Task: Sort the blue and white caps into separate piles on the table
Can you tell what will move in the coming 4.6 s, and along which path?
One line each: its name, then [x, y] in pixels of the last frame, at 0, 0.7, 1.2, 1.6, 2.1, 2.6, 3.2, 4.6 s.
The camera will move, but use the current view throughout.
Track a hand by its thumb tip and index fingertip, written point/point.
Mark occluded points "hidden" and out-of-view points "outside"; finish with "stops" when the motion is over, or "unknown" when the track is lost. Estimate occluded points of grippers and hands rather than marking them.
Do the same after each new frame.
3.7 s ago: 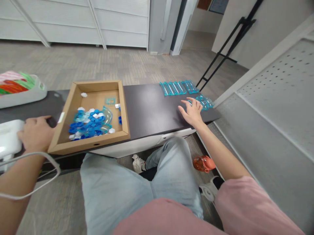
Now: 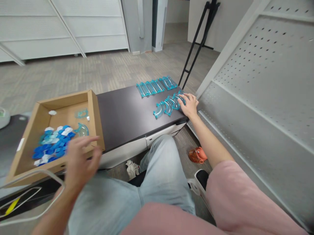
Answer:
curved teal track piece: [159, 110] [155, 106] [152, 105] [152, 106] [159, 104] [160, 104] [159, 107] [159, 107]
left hand: [110, 140]/[112, 131] [164, 117]/[166, 112] [163, 115]/[164, 113] [161, 114]/[163, 113] [170, 114]/[170, 111] [171, 115]/[172, 110] [132, 146]/[140, 135] [42, 134]/[47, 133]
right hand: [179, 100]/[178, 96] [176, 103]/[173, 99] [178, 104]/[174, 98] [178, 104]/[173, 101] [177, 105]/[173, 101] [180, 103]/[181, 94] [184, 97]/[183, 92] [81, 130]/[76, 132]

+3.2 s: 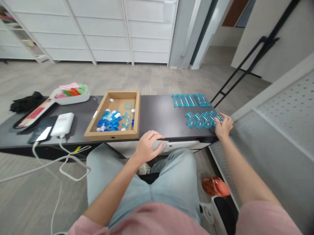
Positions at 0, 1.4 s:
left hand: [161, 143]/[169, 136] [105, 112]/[105, 112]
right hand: [217, 116]/[216, 112] [126, 117]/[123, 117]

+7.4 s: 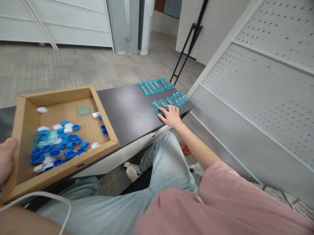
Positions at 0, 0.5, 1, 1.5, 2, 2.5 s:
right hand: [158, 114]/[158, 108] [158, 115]/[161, 106] [136, 119]/[133, 112] [80, 132]/[75, 133] [71, 132]/[64, 133] [83, 117]/[81, 114]

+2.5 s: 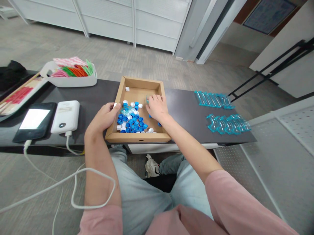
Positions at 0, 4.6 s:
short straight teal track piece: [149, 100] [190, 96]
right hand: [148, 104]/[147, 101] [193, 103]/[188, 95]

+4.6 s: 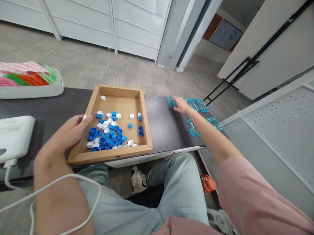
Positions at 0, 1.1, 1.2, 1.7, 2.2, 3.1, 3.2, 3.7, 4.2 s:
blue cap: hidden hidden hidden hidden hidden hidden hidden [173, 150] [169, 131]
right hand: [175, 109]/[170, 101] [162, 133]/[156, 127] [162, 133]/[156, 127] [160, 132]/[156, 130] [160, 133]/[156, 128] [162, 134]/[158, 129] [163, 134]/[159, 129] [169, 156]/[166, 150] [166, 135]/[166, 132]

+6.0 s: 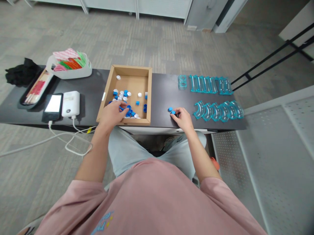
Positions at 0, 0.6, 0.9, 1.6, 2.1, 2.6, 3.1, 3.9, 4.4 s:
blue cap: hidden [131, 108] [159, 122] [170, 107] [170, 106] [172, 108] [171, 108] stops
left hand: [129, 109]/[127, 108] [134, 110]/[131, 107] [159, 124]/[159, 122] [131, 110]/[133, 108] [131, 112]/[133, 111] [131, 109]/[134, 110] [134, 112]/[136, 111] [131, 107]/[136, 106] [132, 102]/[136, 101]
right hand: [171, 114]/[173, 113] [169, 114]/[171, 110] [156, 125]/[156, 121] [171, 110]/[169, 102] [170, 109]/[167, 104] [171, 109]/[173, 109] [170, 108]/[171, 108] [168, 114]/[168, 110] [168, 113]/[167, 109]

